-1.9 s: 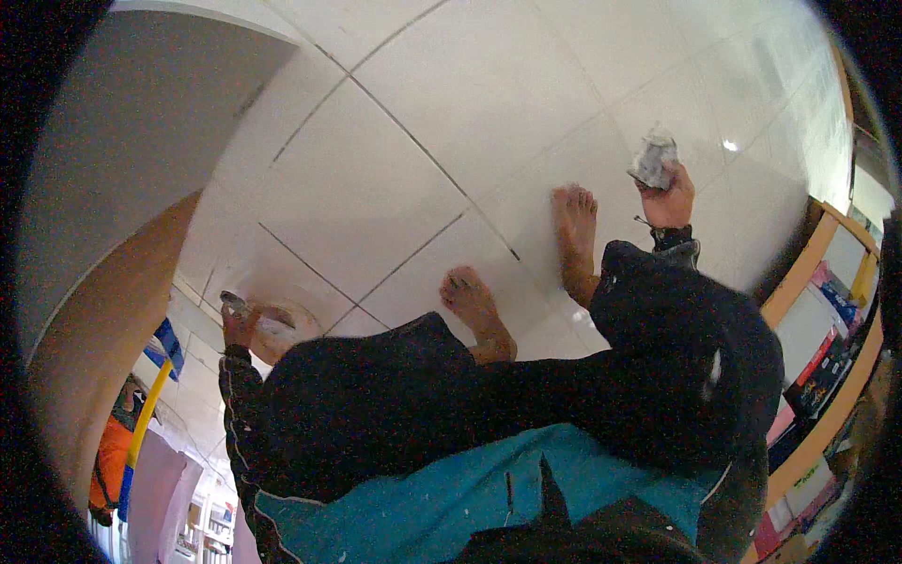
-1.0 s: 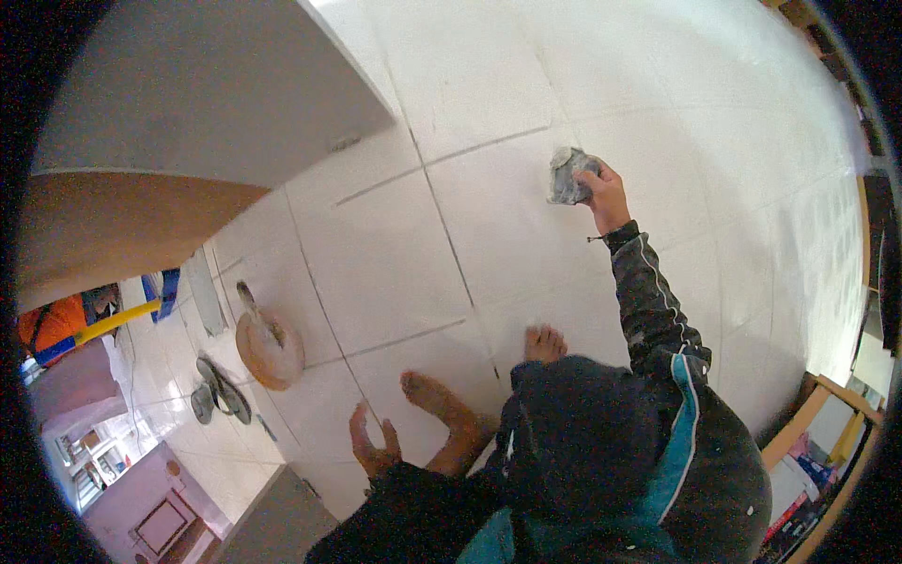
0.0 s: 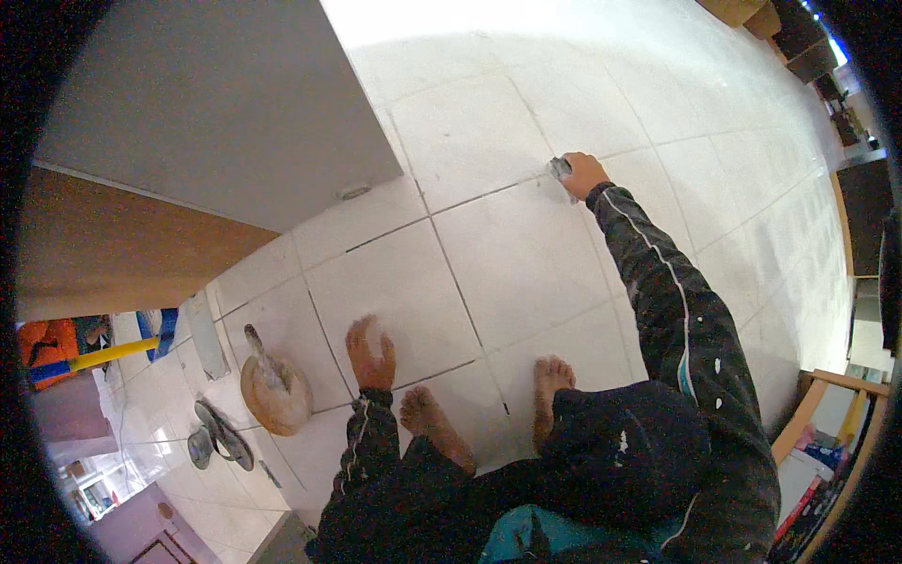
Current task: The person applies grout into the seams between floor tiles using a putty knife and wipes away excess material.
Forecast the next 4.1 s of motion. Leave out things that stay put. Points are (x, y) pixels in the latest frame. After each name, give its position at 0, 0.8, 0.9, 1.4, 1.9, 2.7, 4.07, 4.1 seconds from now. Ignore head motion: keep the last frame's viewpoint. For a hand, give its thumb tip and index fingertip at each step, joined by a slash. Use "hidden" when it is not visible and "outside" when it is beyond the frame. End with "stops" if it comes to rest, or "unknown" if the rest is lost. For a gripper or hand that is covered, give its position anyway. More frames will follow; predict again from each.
gray grout-covered putty scraper: (561, 171) (490, 184) (502, 184) (550, 159) (536, 206) (444, 243) (482, 199) (494, 192)
right hand: (562, 179)/(556, 163) (512, 200)/(488, 190) (522, 197)/(499, 185) (558, 166)/(544, 152) (556, 204)/(530, 195) (469, 248)/(445, 237) (497, 205)/(484, 192) (506, 200)/(492, 185)

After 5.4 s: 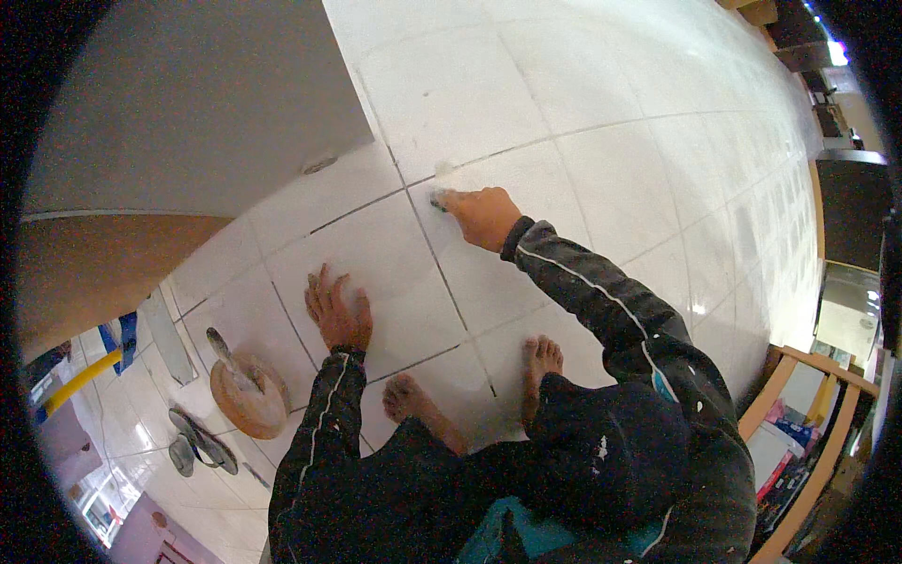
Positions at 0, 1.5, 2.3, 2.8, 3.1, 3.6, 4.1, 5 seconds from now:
gray grout-covered putty scraper: (440, 200) (450, 200) (429, 198) (412, 208) (454, 161) (479, 168) (418, 208) (511, 145)
right hand: (467, 212)/(449, 195) (479, 216)/(452, 199) (459, 206)/(439, 192) (439, 219)/(415, 206) (478, 174)/(449, 159) (502, 183)/(477, 169) (446, 218)/(423, 204) (523, 163)/(507, 140)

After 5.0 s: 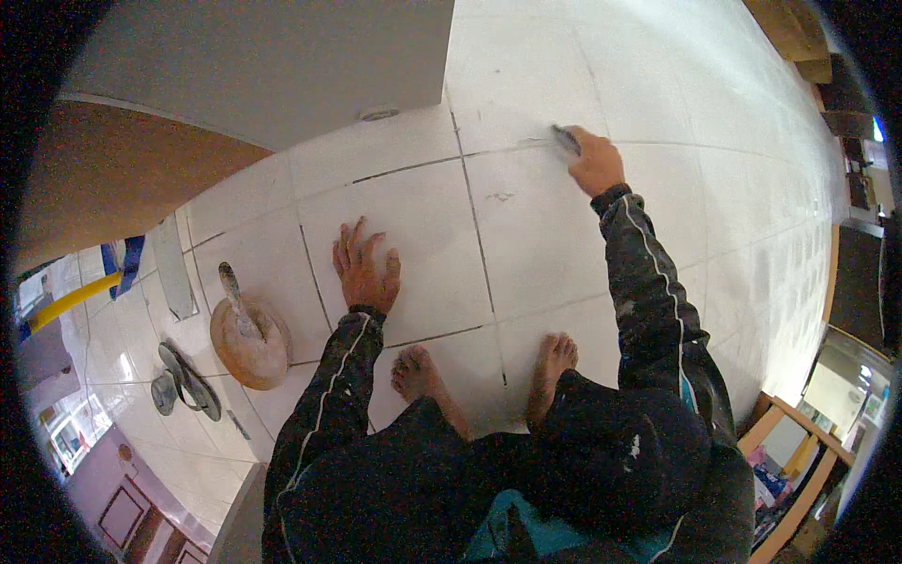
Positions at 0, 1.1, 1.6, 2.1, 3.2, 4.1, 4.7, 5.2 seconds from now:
gray grout-covered putty scraper: (565, 140) (471, 163) (471, 154) (474, 137) (468, 110) (492, 156) (480, 167) (514, 129)
right hand: (573, 160)/(562, 134) (478, 185)/(460, 162) (498, 150)/(467, 146) (499, 140)/(469, 144) (498, 113)/(472, 116) (513, 165)/(483, 155) (494, 182)/(468, 166) (524, 156)/(519, 132)

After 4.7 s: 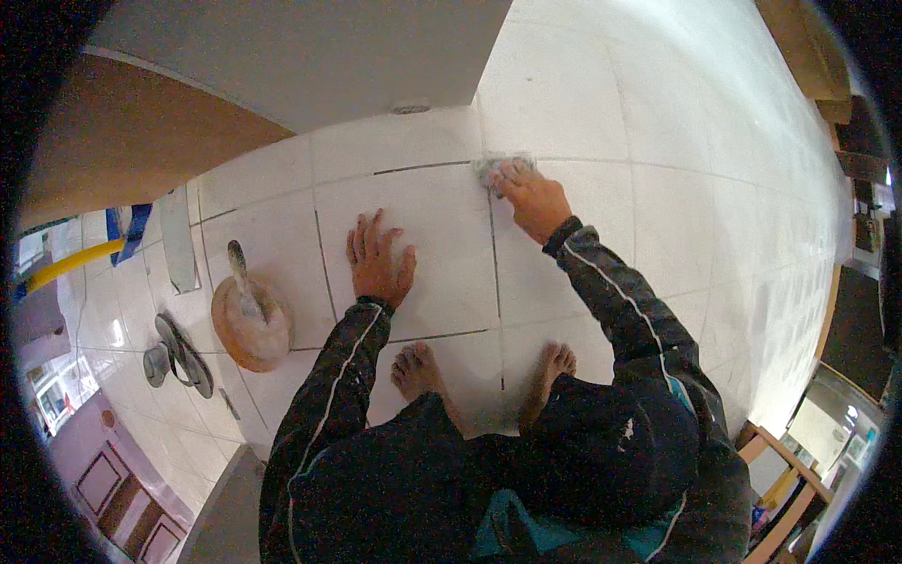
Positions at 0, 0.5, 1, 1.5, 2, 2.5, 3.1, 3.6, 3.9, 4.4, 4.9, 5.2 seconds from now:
gray grout-covered putty scraper: (502, 172) (538, 138) (443, 234) (501, 201) (470, 178) (494, 240) (511, 213) (500, 244) (509, 269) (502, 298) (493, 184) (465, 187)
right hand: (513, 188)/(490, 170) (545, 166)/(543, 142) (474, 238)/(444, 226) (529, 206)/(494, 209) (499, 195)/(474, 181) (519, 243)/(496, 237) (545, 220)/(505, 223) (529, 254)/(491, 250) (538, 283)/(499, 281) (525, 316)/(501, 314) (525, 196)/(491, 188) (489, 187)/(461, 190)

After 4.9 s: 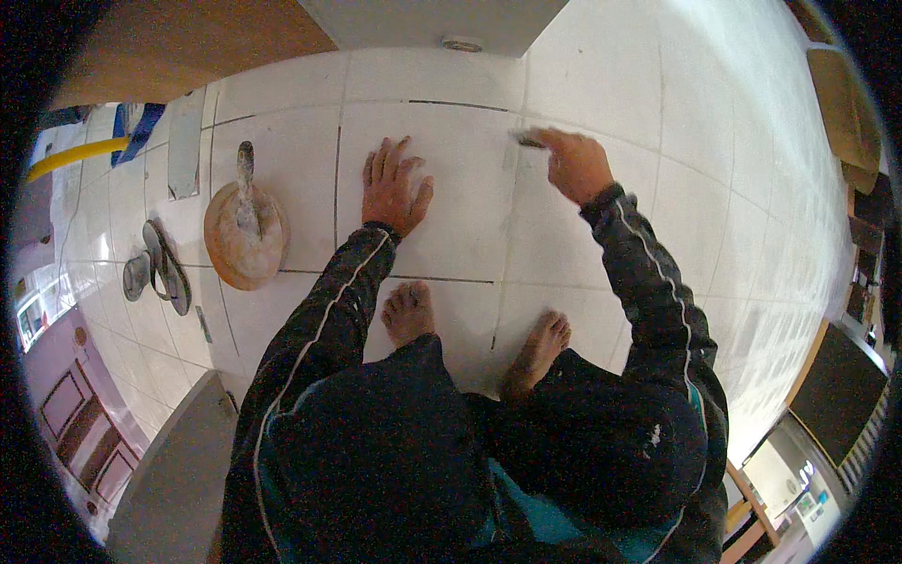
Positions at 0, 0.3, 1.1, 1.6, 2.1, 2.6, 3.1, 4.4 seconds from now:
gray grout-covered putty scraper: (528, 138) (500, 135) (509, 157) (543, 215) (540, 217) (510, 168) (515, 231) (525, 201)
right hand: (557, 157)/(526, 141) (524, 140)/(495, 137) (538, 165)/(509, 159) (563, 224)/(540, 215) (559, 230)/(529, 222) (527, 187)/(509, 172) (528, 239)/(514, 228) (551, 204)/(519, 196)

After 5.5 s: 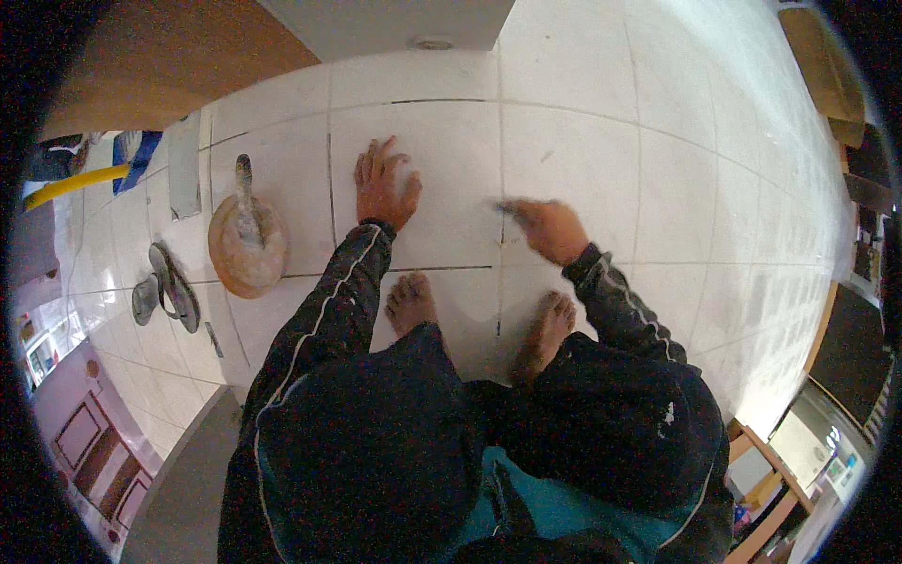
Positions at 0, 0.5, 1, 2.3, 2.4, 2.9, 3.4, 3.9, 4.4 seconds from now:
gray grout-covered putty scraper: (509, 209) (461, 207) (538, 221) (520, 138) (493, 157) (512, 192) (476, 224) (534, 247) (488, 120)
right hand: (525, 220)/(500, 203) (477, 228)/(470, 196) (555, 224)/(528, 223) (536, 165)/(527, 145) (501, 181)/(499, 160) (530, 207)/(505, 198) (483, 236)/(477, 213) (554, 257)/(528, 258) (515, 139)/(493, 122)

